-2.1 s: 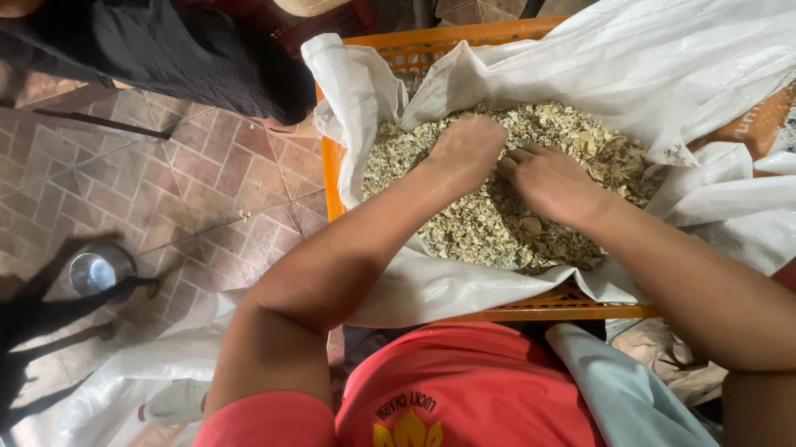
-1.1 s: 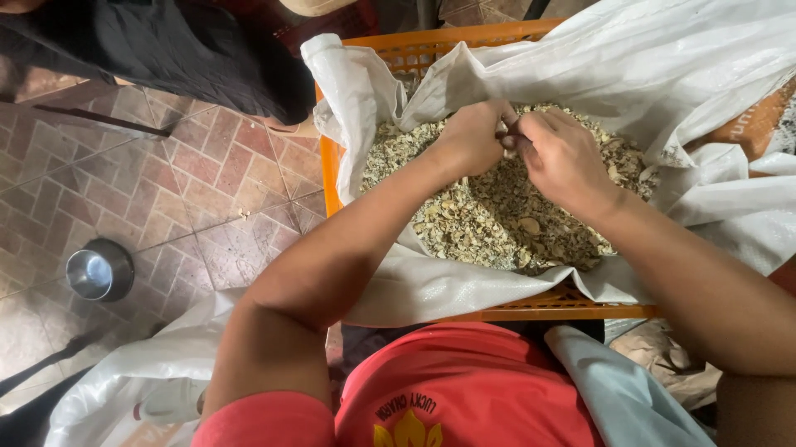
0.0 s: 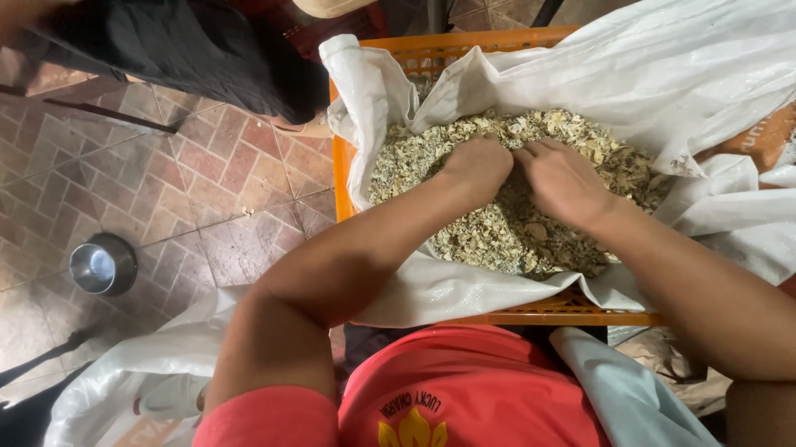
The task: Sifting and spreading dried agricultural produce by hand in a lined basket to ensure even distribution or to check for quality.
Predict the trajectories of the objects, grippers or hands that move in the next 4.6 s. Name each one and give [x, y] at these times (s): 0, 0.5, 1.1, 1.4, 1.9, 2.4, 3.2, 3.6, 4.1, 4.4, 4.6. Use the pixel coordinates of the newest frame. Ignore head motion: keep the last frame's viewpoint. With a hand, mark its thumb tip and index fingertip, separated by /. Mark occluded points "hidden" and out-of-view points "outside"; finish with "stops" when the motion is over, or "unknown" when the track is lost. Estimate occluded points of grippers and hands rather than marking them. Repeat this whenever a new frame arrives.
left hand: [485, 179]/[487, 168] [495, 173]/[489, 170] [481, 173]/[487, 163] [481, 173]/[488, 163] [481, 171]/[485, 167] [482, 163]/[482, 174] [473, 146]/[502, 117] [470, 151]/[513, 128] [472, 209]/[497, 181] [468, 213]/[489, 189] [475, 190]/[498, 173]
right hand: [543, 187]/[526, 167] [534, 179]/[523, 174] [524, 177]/[516, 163] [526, 181]/[518, 164] [532, 186]/[521, 156] [543, 159]/[523, 142] [533, 164]/[516, 156] [605, 166]/[581, 160] [522, 259]/[527, 213] [534, 244]/[535, 225] [541, 209]/[530, 194]

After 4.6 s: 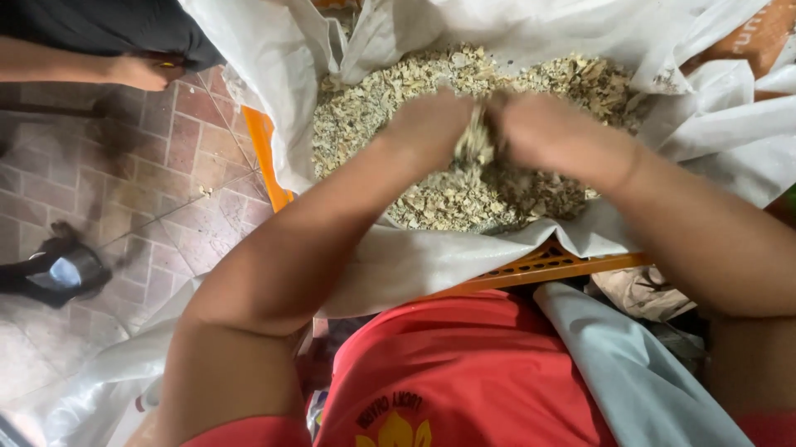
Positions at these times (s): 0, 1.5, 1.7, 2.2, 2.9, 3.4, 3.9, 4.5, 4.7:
left hand: [436, 142]/[460, 118] [463, 128]/[467, 89] [405, 97]/[440, 46] [404, 75]/[428, 51] [395, 93]/[419, 72] [398, 111]/[404, 102] [446, 202]/[431, 199] [457, 209]/[463, 210] [454, 203]/[471, 202]
right hand: [513, 155]/[498, 138] [499, 130]/[495, 107] [532, 76]/[538, 40] [539, 73]/[522, 90] [561, 68]/[523, 71] [571, 93]/[568, 122] [589, 63]/[595, 86] [538, 147]/[543, 160] [504, 156]/[515, 161]

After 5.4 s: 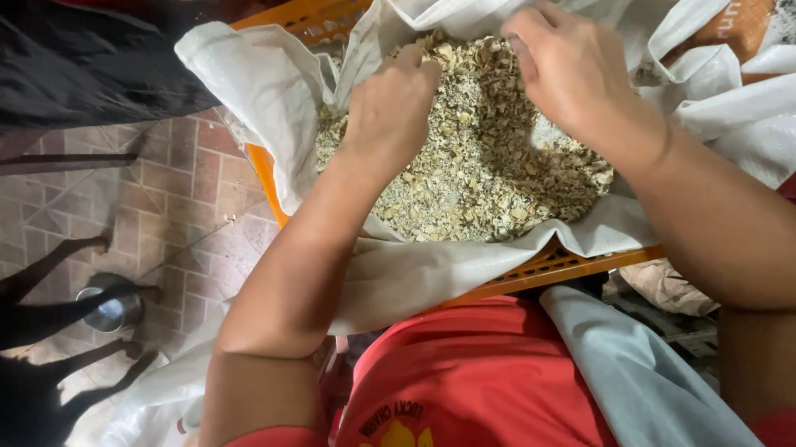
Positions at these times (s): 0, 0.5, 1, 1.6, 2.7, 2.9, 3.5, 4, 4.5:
left hand: [384, 104]/[414, 96] [441, 94]/[459, 70] [454, 85]/[428, 100] [423, 94]/[427, 106] [448, 101]/[429, 113] [457, 101]/[422, 116] [457, 103]/[421, 114] [398, 110]/[413, 118] [419, 104]/[449, 96]
right hand: [530, 37]/[511, 38] [488, 107]/[483, 68] [497, 54]/[505, 65] [498, 58]/[500, 62] [515, 73]/[513, 69] [480, 78]/[504, 86] [471, 97]/[483, 97] [542, 81]/[516, 94] [484, 77]/[492, 67]

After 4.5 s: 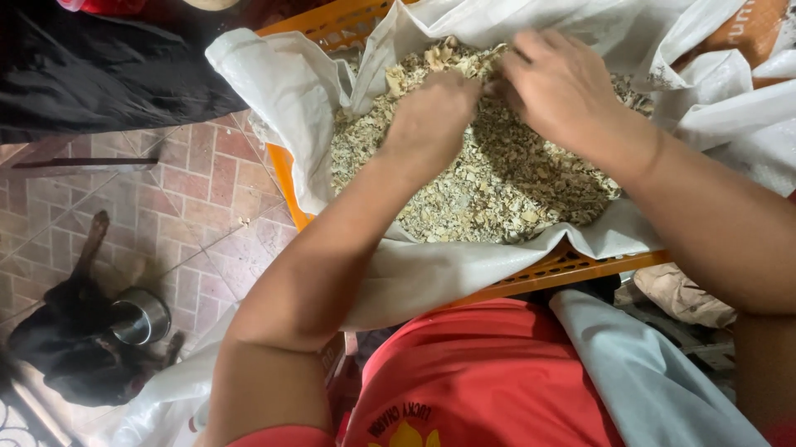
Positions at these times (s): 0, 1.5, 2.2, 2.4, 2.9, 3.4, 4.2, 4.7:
left hand: [434, 105]/[463, 98] [468, 98]/[452, 109] [421, 97]/[439, 94] [417, 105]/[441, 97] [428, 103]/[443, 100] [447, 107]/[447, 102] [439, 141]/[443, 145] [441, 144]/[446, 131]
right hand: [498, 79]/[506, 69] [499, 90]/[492, 99] [511, 136]/[479, 133] [494, 119]/[491, 125] [471, 122]/[485, 133] [492, 164]/[461, 153] [467, 159]/[463, 143] [499, 141]/[479, 122]

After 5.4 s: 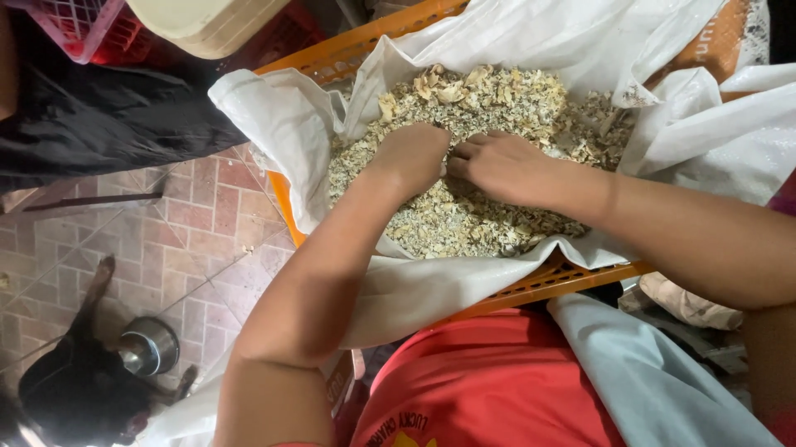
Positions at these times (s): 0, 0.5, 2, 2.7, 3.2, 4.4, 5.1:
left hand: [439, 170]/[439, 154] [434, 161]/[440, 149] [455, 180]/[458, 181] [454, 134]/[452, 124] [448, 133]/[454, 125] [435, 149]/[441, 145] [425, 171]/[429, 172]
right hand: [475, 176]/[457, 173] [470, 161]/[460, 152] [510, 138]/[506, 139] [471, 114]/[451, 117] [468, 126]/[452, 120] [500, 138]/[478, 127] [498, 158]/[488, 149]

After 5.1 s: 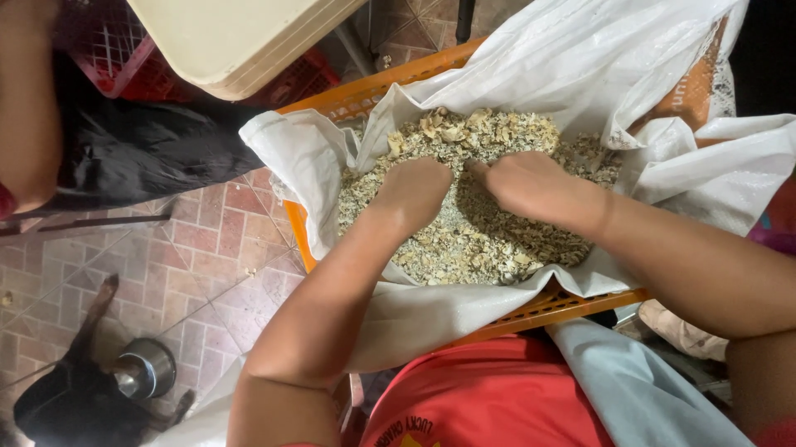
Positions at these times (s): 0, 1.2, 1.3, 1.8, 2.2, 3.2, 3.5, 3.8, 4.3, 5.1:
left hand: [429, 199]/[433, 200] [441, 208]/[442, 209] [437, 207]/[438, 206] [443, 192]/[452, 181] [440, 204]/[444, 203] [440, 207]/[444, 212] [442, 206]/[444, 210] [436, 194]/[444, 192] [426, 190]/[431, 184] [413, 175]/[422, 163]
right hand: [497, 188]/[488, 179] [509, 186]/[488, 176] [509, 187]/[487, 176] [499, 185]/[495, 188] [497, 180]/[500, 183] [497, 181]/[493, 177] [492, 199]/[491, 198] [483, 195]/[471, 191] [484, 191]/[465, 185] [465, 186]/[455, 183]

